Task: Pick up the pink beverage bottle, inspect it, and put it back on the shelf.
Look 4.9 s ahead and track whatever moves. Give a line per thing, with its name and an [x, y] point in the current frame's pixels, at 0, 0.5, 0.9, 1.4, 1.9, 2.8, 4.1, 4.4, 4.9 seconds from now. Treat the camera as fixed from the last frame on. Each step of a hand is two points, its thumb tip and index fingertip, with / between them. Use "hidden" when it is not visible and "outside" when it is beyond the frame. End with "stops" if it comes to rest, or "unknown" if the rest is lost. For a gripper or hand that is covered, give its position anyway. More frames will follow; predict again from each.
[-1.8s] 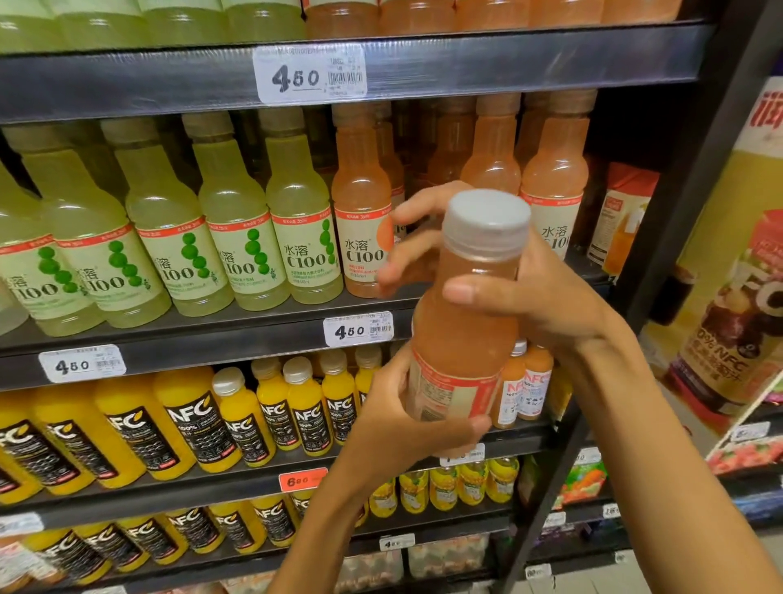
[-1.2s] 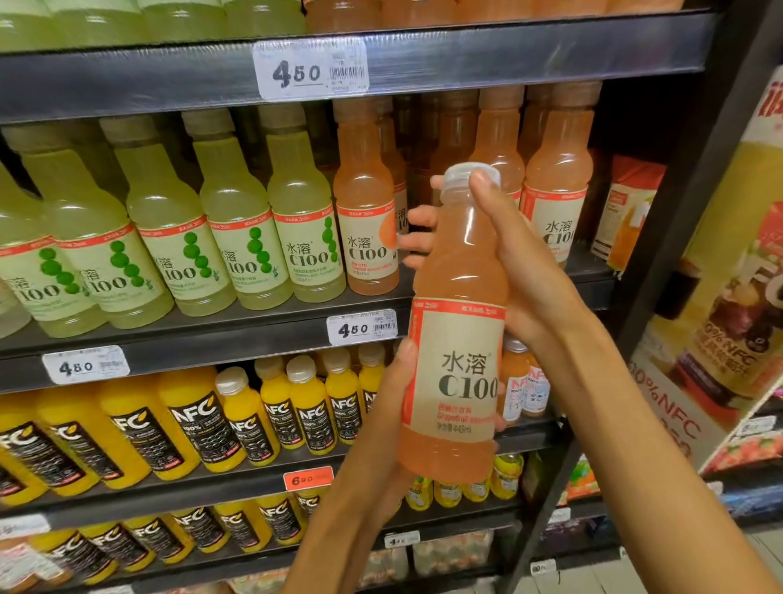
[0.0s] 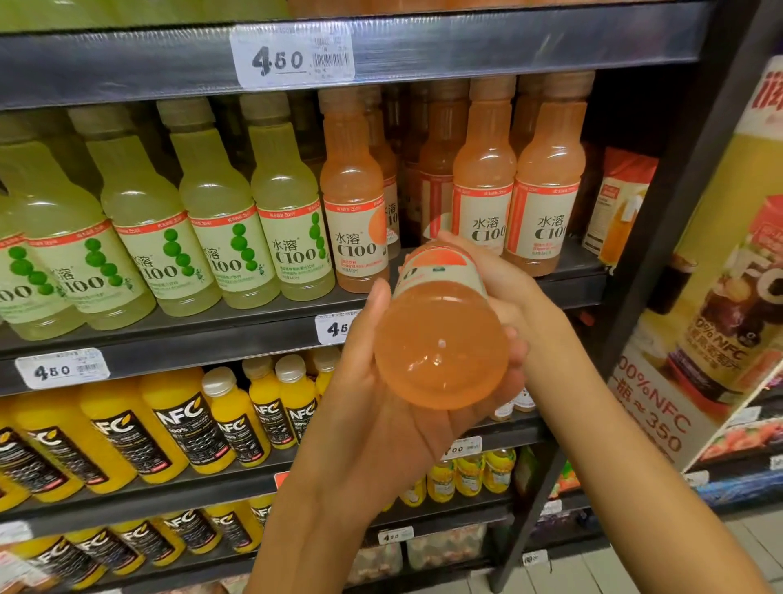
pink C100 beverage bottle: [448, 320] [449, 313] [448, 285] [461, 315] [439, 308] [433, 194] [420, 190] stops

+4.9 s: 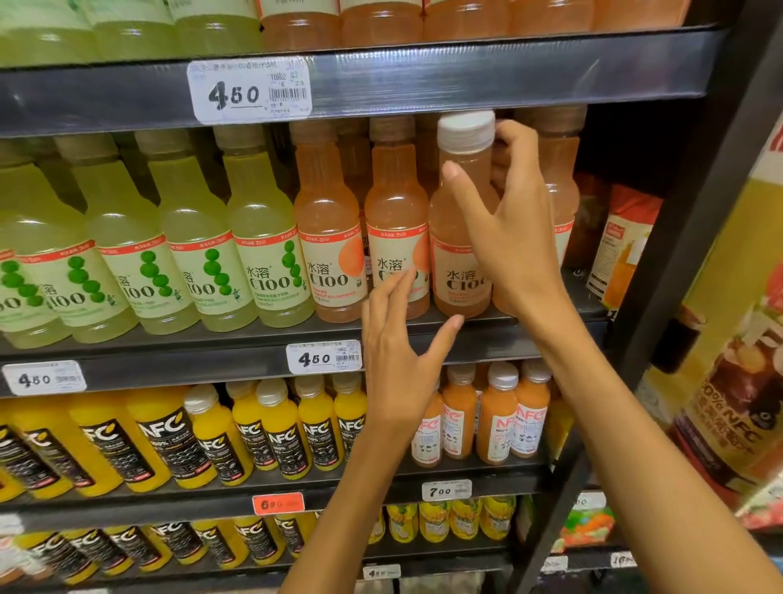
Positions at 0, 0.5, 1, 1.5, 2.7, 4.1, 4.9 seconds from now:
pink C100 beverage bottle: [465, 223] [466, 227] [468, 225] [475, 256] [473, 326] [462, 316] [478, 307]
left hand: [454, 315]/[413, 265] [480, 308]/[424, 250] [477, 288]/[427, 265] [508, 317]/[435, 267] [441, 341]/[488, 348] [507, 374]/[486, 342] [509, 397]/[444, 314]
right hand: [447, 165]/[479, 131] [468, 178]/[486, 129] [477, 171]/[476, 131] [497, 165]/[466, 159] [465, 172]/[436, 208] [468, 176]/[433, 210] [563, 201]/[472, 197]

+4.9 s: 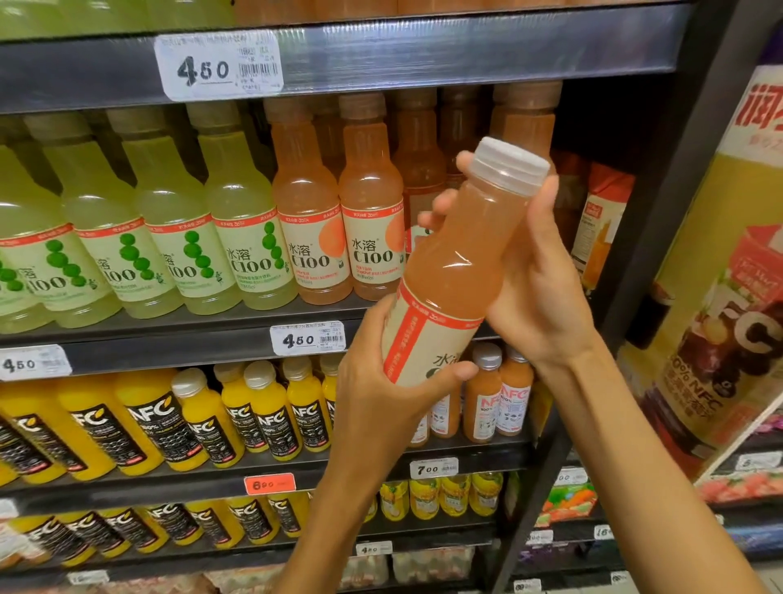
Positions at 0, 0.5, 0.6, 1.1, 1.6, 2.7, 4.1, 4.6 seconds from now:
pink C100 beverage bottle: [450, 282] [454, 318] [462, 323] [458, 318] [468, 327] [440, 323] [445, 301] [456, 277]
left hand: [478, 367]/[419, 291] [439, 338]/[481, 354] [429, 322]/[479, 348] [407, 302]/[503, 322] [471, 363]/[520, 328] [458, 403]/[438, 329] [419, 333]/[459, 329] [455, 343]/[444, 306]
right hand: [529, 174]/[442, 172] [474, 179]/[413, 201] [468, 180]/[414, 211] [443, 206]/[409, 231] [452, 222]/[429, 237] [426, 352]/[411, 240] [459, 201]/[436, 200] [472, 175]/[441, 197]

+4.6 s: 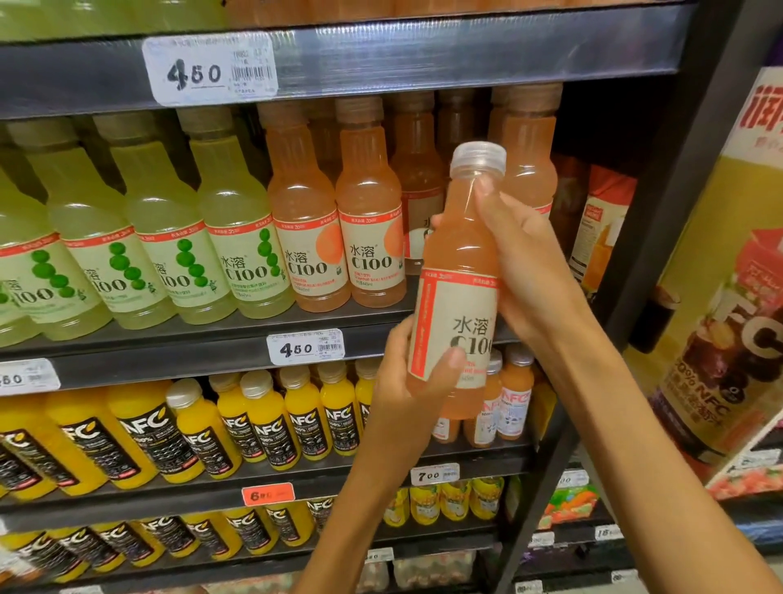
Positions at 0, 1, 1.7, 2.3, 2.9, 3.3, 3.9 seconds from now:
pink C100 beverage bottle: [459, 284] [436, 207] [433, 200] [439, 196] stops
pink C100 beverage bottle: [526, 181] [526, 181] [526, 181] [526, 181] [528, 216] [512, 264] [480, 306]
left hand: [459, 352]/[446, 313] [451, 298]/[402, 241] [450, 286]/[400, 250] [449, 283]/[415, 247] [543, 305]/[485, 249] [536, 365]/[508, 305] [442, 327]/[496, 336]
right hand: [473, 180]/[441, 201] [427, 139]/[455, 156] [443, 187]/[462, 166] [493, 171]/[508, 142] [530, 164]/[533, 155] [529, 190]/[501, 196] [505, 160]/[466, 184]

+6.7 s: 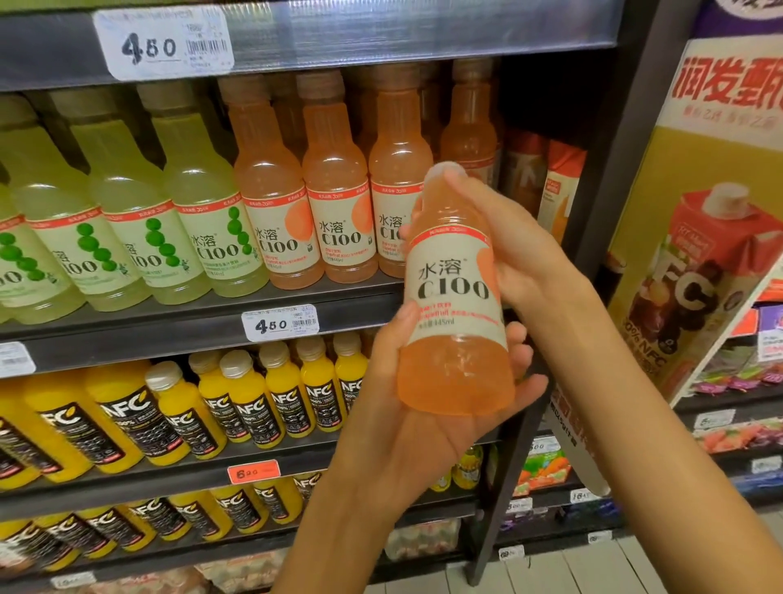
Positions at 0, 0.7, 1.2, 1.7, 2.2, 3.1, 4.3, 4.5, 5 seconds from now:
pink C100 beverage bottle: [453, 291] [434, 286] [433, 299] [430, 278] [422, 264] [433, 285] [434, 272] [449, 283] [478, 221]
left hand: [453, 297]/[509, 309] [461, 370]/[422, 303] [448, 399]/[422, 323] [429, 345]/[444, 318] [380, 293]/[441, 292] [390, 307]/[464, 317] [417, 338]/[438, 316] [436, 369]/[438, 318] [466, 269]/[458, 249]
right hand: [438, 176]/[420, 198] [415, 237]/[394, 165] [399, 267]/[376, 219] [406, 149]/[383, 163] [405, 133]/[390, 149] [409, 143]/[395, 159] [447, 136]/[410, 115] [435, 175]/[416, 117] [493, 143]/[483, 136]

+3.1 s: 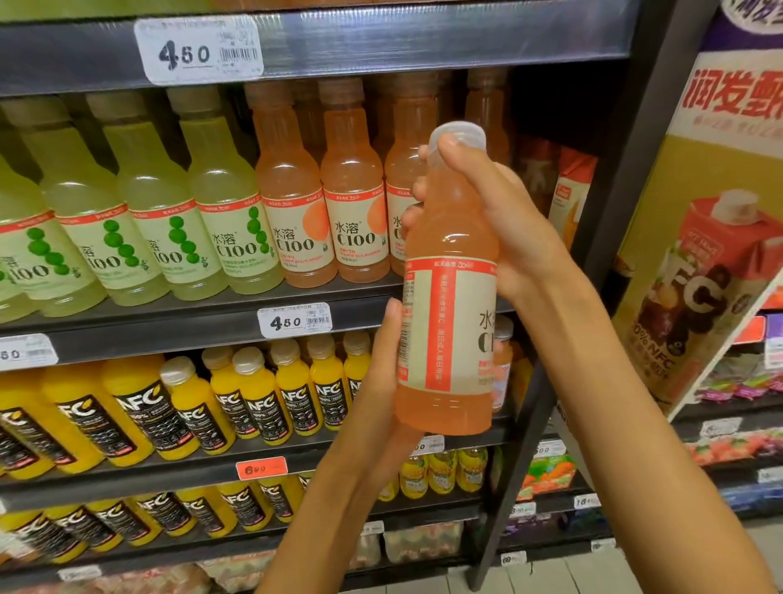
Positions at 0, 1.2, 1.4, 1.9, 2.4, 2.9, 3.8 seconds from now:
pink C100 beverage bottle: [449, 284] [452, 271] [467, 281] [492, 224] [499, 185] [486, 181] [484, 181]
left hand: [407, 305]/[477, 316] [436, 333]/[452, 315] [455, 363]/[453, 316] [480, 269]/[471, 251] [500, 265]/[457, 221] [487, 273]/[449, 240] [424, 248]/[385, 208]
right hand: [429, 148]/[415, 163] [468, 142]/[431, 121] [458, 178]/[439, 123] [509, 149]/[498, 142] [521, 110]/[515, 110] [493, 125]/[492, 123] [491, 194]/[510, 156]

